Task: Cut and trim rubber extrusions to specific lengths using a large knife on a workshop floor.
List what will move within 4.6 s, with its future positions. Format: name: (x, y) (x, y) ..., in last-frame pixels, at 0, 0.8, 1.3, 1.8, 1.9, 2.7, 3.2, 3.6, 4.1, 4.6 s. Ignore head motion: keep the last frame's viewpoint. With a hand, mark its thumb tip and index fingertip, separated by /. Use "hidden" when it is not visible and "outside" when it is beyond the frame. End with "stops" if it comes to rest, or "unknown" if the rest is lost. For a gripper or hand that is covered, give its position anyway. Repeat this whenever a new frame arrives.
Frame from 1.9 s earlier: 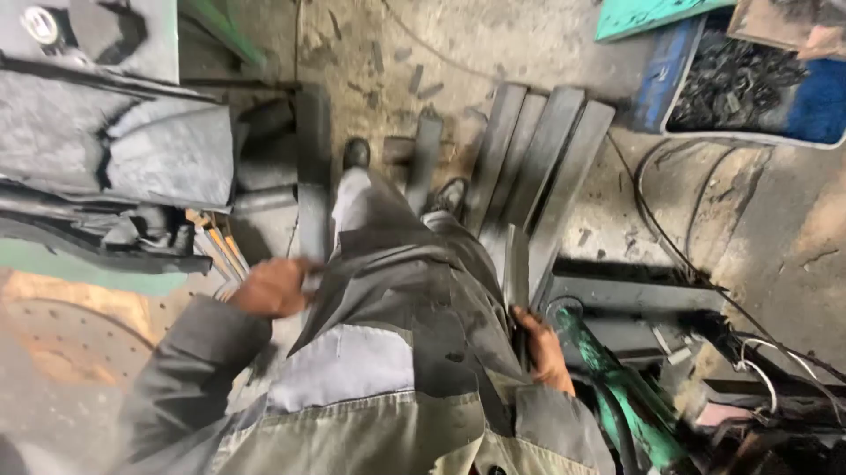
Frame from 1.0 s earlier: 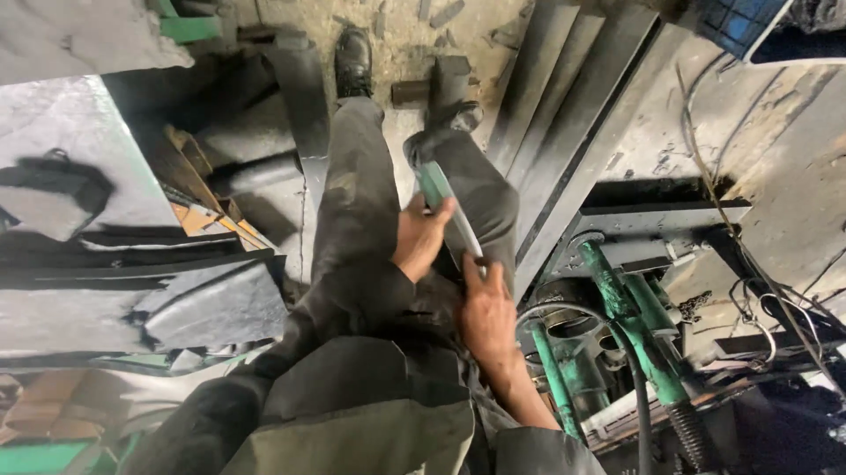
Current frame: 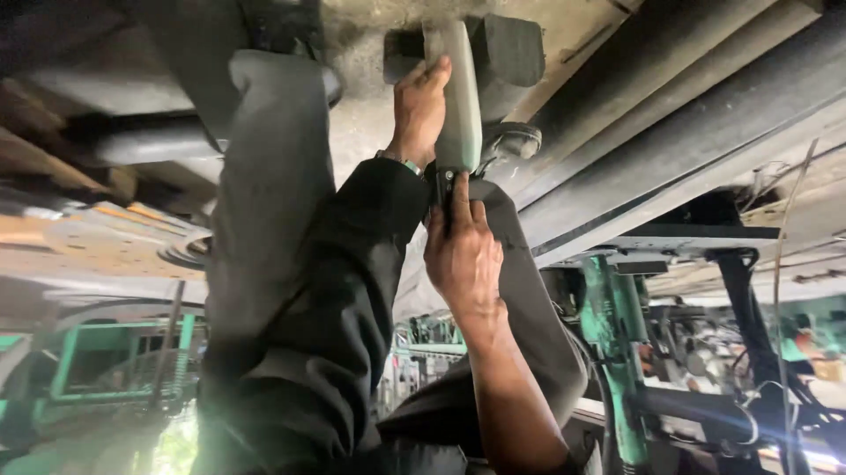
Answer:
large steel cleaver with black handle: (456, 125) (456, 94) (456, 93) (455, 96) (457, 95) (456, 97) (448, 75) (451, 78) (452, 67) (459, 72)
left hand: (445, 65)/(452, 68) (457, 42)/(467, 55) (462, 47)/(471, 61) (459, 48)/(466, 65) (460, 49)/(466, 67) (458, 50)/(463, 65) (457, 72)/(455, 79) (462, 97)/(451, 103) (465, 80)/(456, 90) (462, 92)/(453, 96)
right hand: (434, 217)/(466, 175) (429, 168)/(455, 134) (426, 167)/(451, 135) (427, 167)/(452, 139) (427, 167)/(452, 138) (425, 167)/(448, 138) (430, 171)/(453, 145) (436, 170)/(461, 143) (441, 159)/(460, 121) (437, 168)/(460, 134)

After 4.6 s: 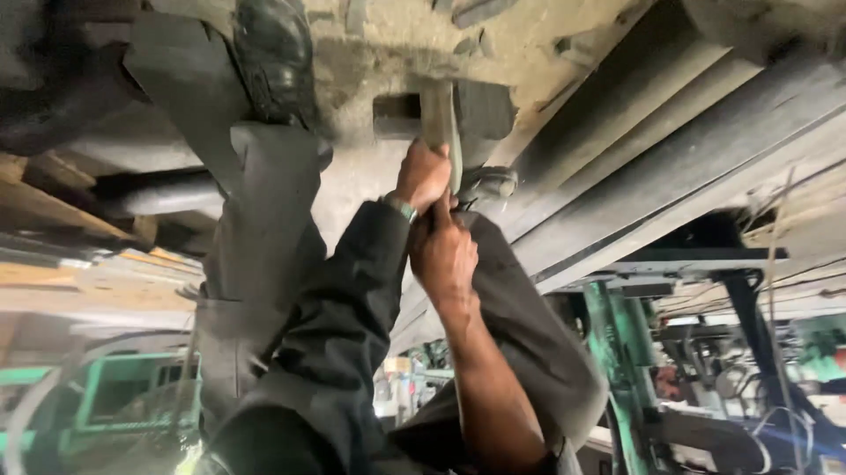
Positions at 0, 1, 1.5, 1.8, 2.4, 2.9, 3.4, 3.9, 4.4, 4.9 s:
large steel cleaver with black handle: (442, 135) (446, 105) (454, 146) (451, 140) (451, 153) (451, 133) (453, 113) (447, 112) (450, 111) (434, 188)
left hand: (446, 150)/(439, 152) (445, 118)/(433, 138) (455, 158)/(445, 159) (448, 137)/(444, 156) (461, 149)/(462, 172) (446, 137)/(441, 152) (451, 120)/(447, 145) (446, 118)/(445, 145) (450, 124)/(454, 145) (425, 209)/(421, 215)
right hand: (423, 220)/(443, 189) (426, 180)/(448, 155) (434, 248)/(463, 208) (434, 216)/(462, 183) (440, 243)/(463, 201) (445, 219)/(469, 184) (435, 175)/(440, 172) (434, 184)/(455, 161) (431, 186)/(454, 162) (409, 292)/(439, 260)

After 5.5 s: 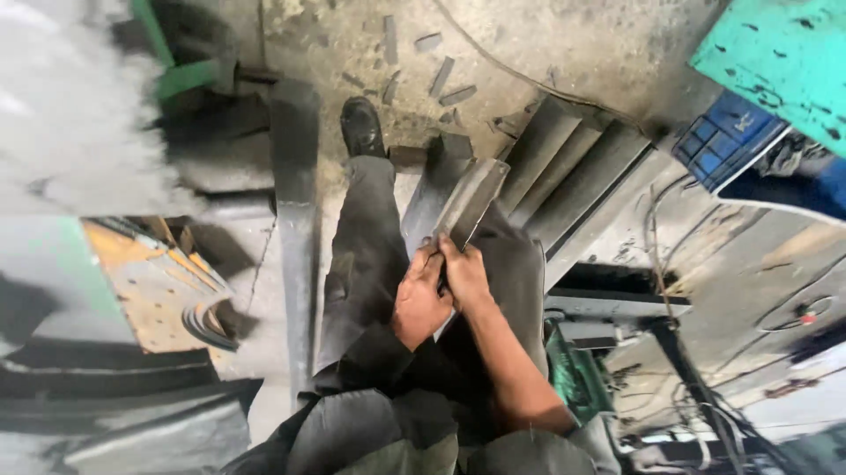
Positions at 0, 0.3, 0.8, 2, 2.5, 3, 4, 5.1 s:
large steel cleaver with black handle: (465, 214) (477, 168) (516, 140) (466, 141) (463, 139) stops
left hand: (446, 280)/(440, 252) (471, 268)/(444, 245) (549, 193)/(557, 204) (480, 168)/(489, 174) (477, 164)/(483, 171) (476, 167)/(482, 172) (473, 166)/(481, 169) (465, 160)/(480, 168)
right hand: (443, 237)/(434, 241) (473, 186)/(460, 201) (513, 163)/(514, 156) (469, 155)/(478, 130) (468, 158)/(477, 134) (465, 157)/(476, 132) (458, 145)/(470, 117) (463, 152)/(474, 122)

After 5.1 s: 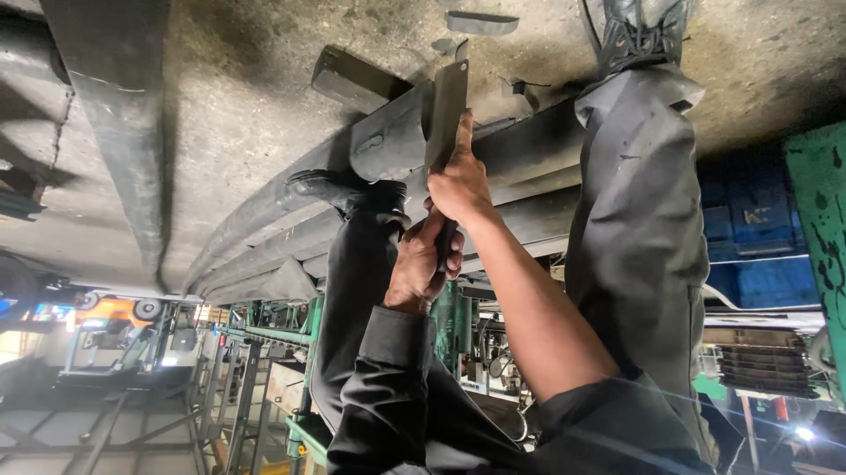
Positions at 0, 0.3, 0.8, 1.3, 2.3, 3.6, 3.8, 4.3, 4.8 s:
left hand: (434, 204)/(451, 227) (438, 205)/(453, 227) (434, 198)/(453, 224) (436, 198)/(452, 216) (428, 192)/(444, 215) (433, 212)/(450, 235) (439, 210)/(454, 233) (441, 215)/(454, 225) (427, 231)/(449, 249)
right hand: (437, 166)/(476, 115) (438, 162)/(473, 110) (436, 155)/(473, 102) (440, 160)/(463, 122) (433, 141)/(457, 98) (446, 153)/(479, 110) (447, 155)/(474, 114) (444, 146)/(468, 126) (442, 169)/(477, 118)

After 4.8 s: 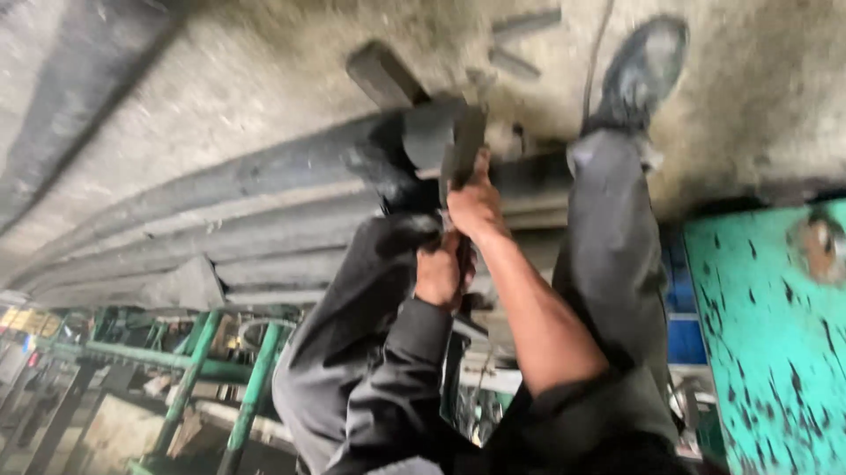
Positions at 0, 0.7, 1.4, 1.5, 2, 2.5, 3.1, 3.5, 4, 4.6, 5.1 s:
large steel cleaver with black handle: (463, 156) (463, 170) (460, 181) (463, 180) (466, 193) (475, 184) (544, 185) (617, 194) (599, 218) (594, 222) (709, 254)
left hand: (450, 220)/(468, 240) (455, 221)/(470, 244) (459, 247)/(474, 267) (460, 250)/(479, 265) (487, 118)/(459, 93) (471, 110)/(464, 97) (415, 154)/(408, 138) (358, 171)/(358, 170) (393, 304)/(391, 289) (585, 385)/(579, 371) (564, 423)/(559, 406)
right hand: (453, 177)/(491, 142) (450, 173)/(488, 141) (452, 198)/(490, 156) (454, 203)/(495, 160) (463, 208)/(499, 169) (467, 208)/(497, 169) (526, 220)/(574, 176) (595, 224)/(656, 193) (589, 239)/(607, 206) (586, 249)/(588, 224) (700, 285)/(690, 251)

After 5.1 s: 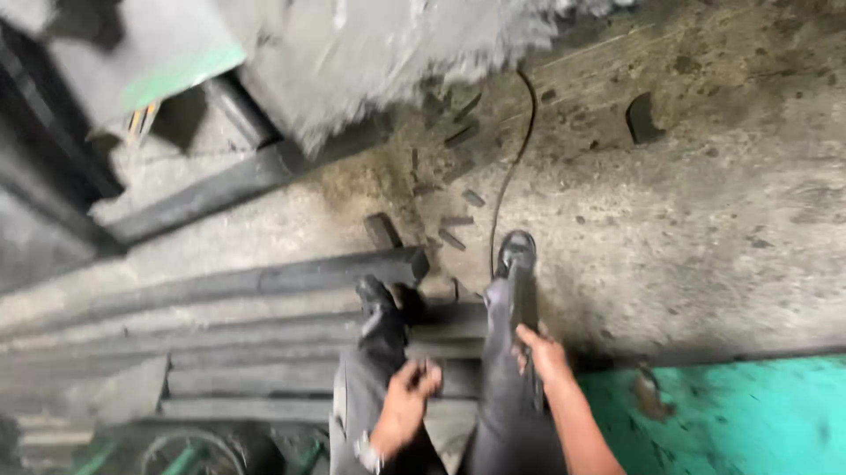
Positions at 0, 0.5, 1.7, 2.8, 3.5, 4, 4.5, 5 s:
large steel cleaver with black handle: (524, 314) (610, 372) outside outside outside outside outside outside
gray sharpening stone: (85, 18) (85, 18) outside outside outside outside outside outside
left hand: (434, 362)/(434, 360) (395, 400)/(399, 387) (107, 22)/outside outside outside outside outside outside
right hand: (519, 327)/(519, 317) (600, 374)/(594, 384) outside outside outside outside outside outside

